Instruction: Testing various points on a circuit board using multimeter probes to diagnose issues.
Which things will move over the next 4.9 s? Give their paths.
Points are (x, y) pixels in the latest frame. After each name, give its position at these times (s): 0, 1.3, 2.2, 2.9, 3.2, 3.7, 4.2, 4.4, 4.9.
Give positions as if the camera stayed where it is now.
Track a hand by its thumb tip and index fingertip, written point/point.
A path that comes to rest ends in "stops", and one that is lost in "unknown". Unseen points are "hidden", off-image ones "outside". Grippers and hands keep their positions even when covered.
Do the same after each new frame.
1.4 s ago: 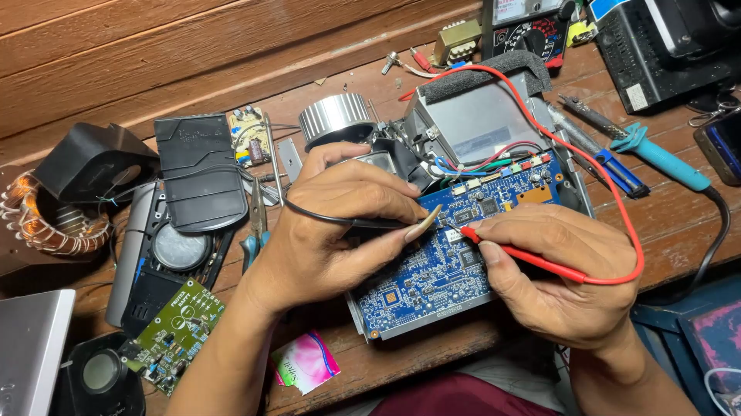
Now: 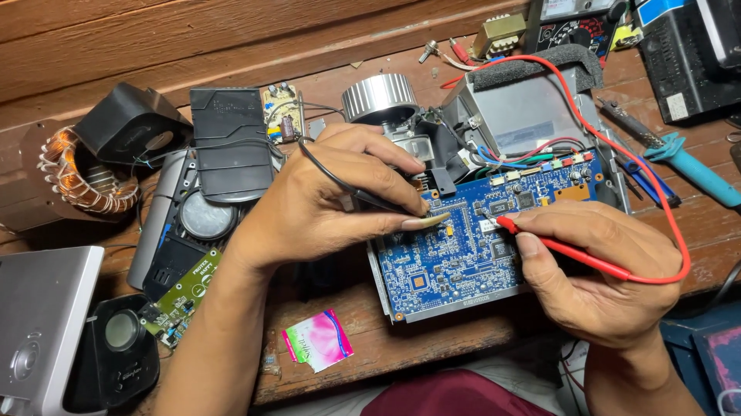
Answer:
black multimeter probe: (382, 203) (384, 203) (381, 203) (382, 203) (383, 202) (383, 201) (396, 218) stops
left hand: (414, 224)/(419, 212) (411, 223)/(420, 212) (414, 222)/(420, 213) (414, 219)/(421, 213) (415, 221)/(420, 211) (416, 218)/(421, 211) (432, 226)/(433, 221) (428, 224)/(428, 222) (429, 228)/(432, 227)

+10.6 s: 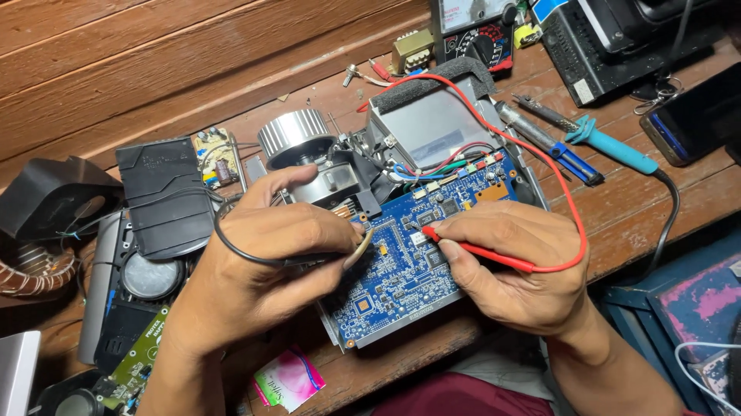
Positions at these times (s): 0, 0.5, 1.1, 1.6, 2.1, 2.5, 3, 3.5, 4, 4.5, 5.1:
red multimeter probe: (480, 251) (480, 252) (480, 252) (481, 248) (479, 250) (478, 251) (477, 250) (479, 252) (457, 281) (452, 278) (448, 281)
right hand: (445, 242)/(438, 227) (446, 243)/(439, 228) (445, 240)/(440, 233) (444, 235)/(442, 228) (443, 239)/(441, 231) (443, 241)/(438, 232) (446, 241)/(438, 232) (445, 242)/(440, 233) (428, 263)/(425, 248) (423, 260)/(418, 245) (419, 266)/(417, 249)

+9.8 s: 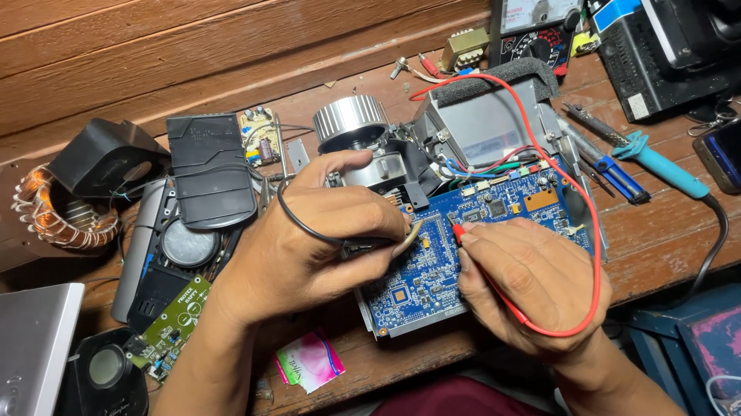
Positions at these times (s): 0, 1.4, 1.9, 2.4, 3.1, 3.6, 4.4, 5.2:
red multimeter probe: (491, 281) (549, 242) (496, 219) (491, 221) stops
black multimeter probe: (368, 243) (322, 224) (346, 215) stops
left hand: (398, 250)/(403, 243) (364, 236)/(369, 225) (381, 231)/(384, 223) (381, 228)/(381, 218) (382, 229)/(385, 220) stops
right hand: (463, 262)/(463, 244) (496, 244)/(486, 230) (454, 218)/(452, 216) (449, 218)/(445, 214) (449, 219)/(442, 214) stops

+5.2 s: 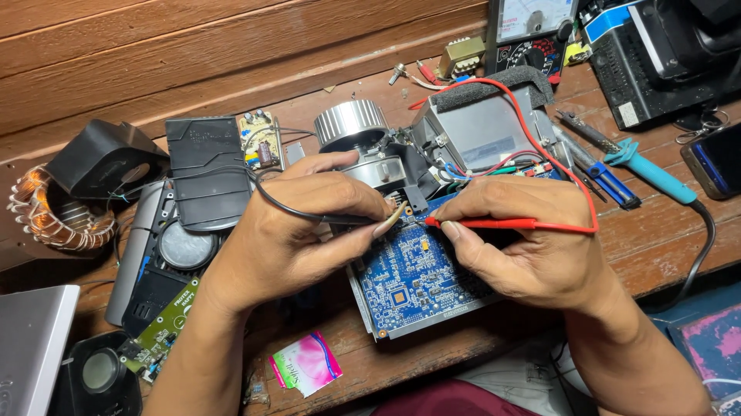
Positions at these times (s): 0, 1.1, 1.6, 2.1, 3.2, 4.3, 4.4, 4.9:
black multimeter probe: (347, 220) (347, 218) (344, 216) (345, 218) (341, 221) (339, 221) (340, 222) (318, 212)
left hand: (383, 228)/(389, 222) (383, 230)/(386, 222) (379, 226)/(384, 219) (378, 227)/(383, 220) (375, 231)/(381, 223) (375, 231)/(381, 222) (375, 232)/(382, 221) (359, 222)/(356, 216)

